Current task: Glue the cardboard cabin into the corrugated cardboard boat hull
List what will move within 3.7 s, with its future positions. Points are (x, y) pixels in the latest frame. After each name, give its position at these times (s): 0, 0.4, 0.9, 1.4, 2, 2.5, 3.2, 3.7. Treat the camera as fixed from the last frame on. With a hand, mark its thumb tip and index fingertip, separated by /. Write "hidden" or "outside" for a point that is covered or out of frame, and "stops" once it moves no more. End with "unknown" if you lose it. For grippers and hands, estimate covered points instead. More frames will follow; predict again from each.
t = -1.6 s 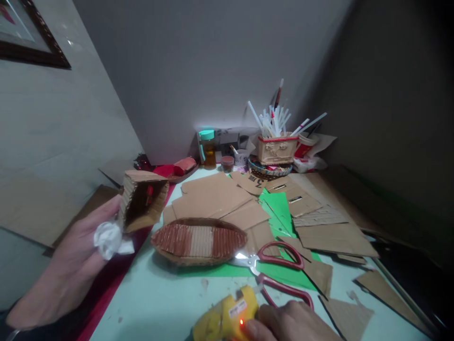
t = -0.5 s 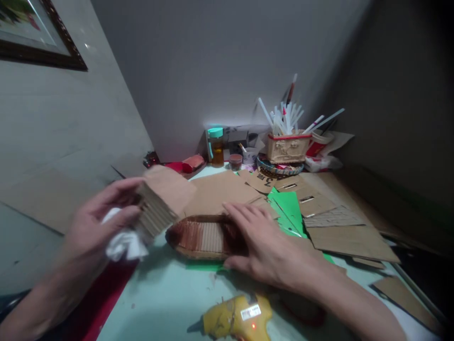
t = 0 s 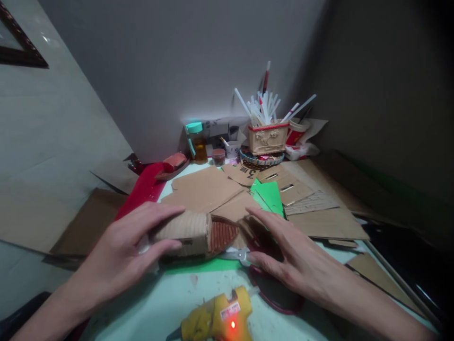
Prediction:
arched cardboard cabin: (184, 234) (193, 234) (192, 236) (192, 238) (175, 233) (181, 233) (190, 234) (194, 230)
corrugated cardboard boat hull: (197, 242) (195, 244) (197, 245) (201, 246) (197, 240) (202, 233) (221, 240) (223, 238)
crumpled white tissue: (144, 246) hidden hidden hidden hidden (97, 273) (130, 291) (137, 290)
left hand: (180, 240)/(185, 209) (187, 242)/(191, 212) (182, 249)/(190, 214) (178, 249)/(188, 218) (171, 243)/(171, 205) (124, 226)/(131, 222) (156, 241)/(164, 243) (159, 242)/(168, 245)
right hand: (251, 252)/(246, 210) (253, 247)/(247, 211) (248, 246)/(244, 214) (241, 243)/(236, 211) (194, 237)/(177, 235) (203, 223)/(179, 226) (225, 228)/(191, 221) (202, 245)/(193, 200)

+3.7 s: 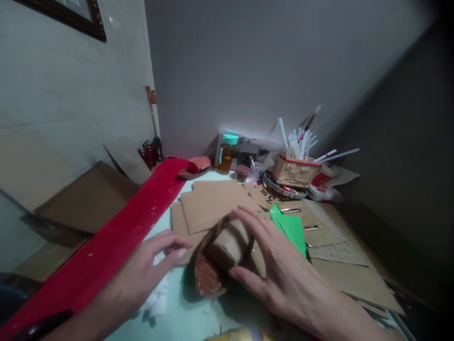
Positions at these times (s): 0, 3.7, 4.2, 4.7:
arched cardboard cabin: (230, 244) (222, 230) stops
corrugated cardboard boat hull: (222, 256) (216, 247) stops
crumpled white tissue: (157, 294) (141, 275) (149, 300) (159, 286)
left hand: (188, 245)/(191, 251) (166, 222)/(172, 221) (183, 244)/(177, 251) (196, 275)/(182, 284)
right hand: (235, 264)/(234, 212) (228, 252)/(227, 198) (252, 207)/(247, 197) (239, 204)/(242, 208)

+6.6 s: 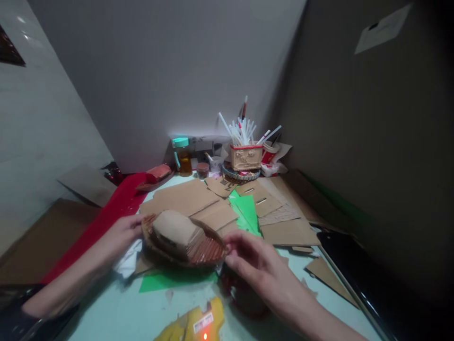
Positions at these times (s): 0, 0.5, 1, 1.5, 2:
arched cardboard cabin: (177, 235) (171, 253) (171, 253) (170, 253) (167, 254)
corrugated cardboard boat hull: (184, 245) (169, 267) (169, 267) (170, 265) (166, 269)
crumpled white tissue: (128, 260) (146, 231) (103, 266) (76, 335) (68, 336)
left hand: (158, 223)/(160, 223) (166, 205)/(163, 211) (138, 221)/(135, 231) (127, 264)/(117, 284) (121, 263)/(110, 284)
right hand: (223, 255)/(221, 250) (197, 292)/(186, 271) (200, 246)/(193, 245) (188, 225)/(181, 223) (156, 280)/(165, 228)

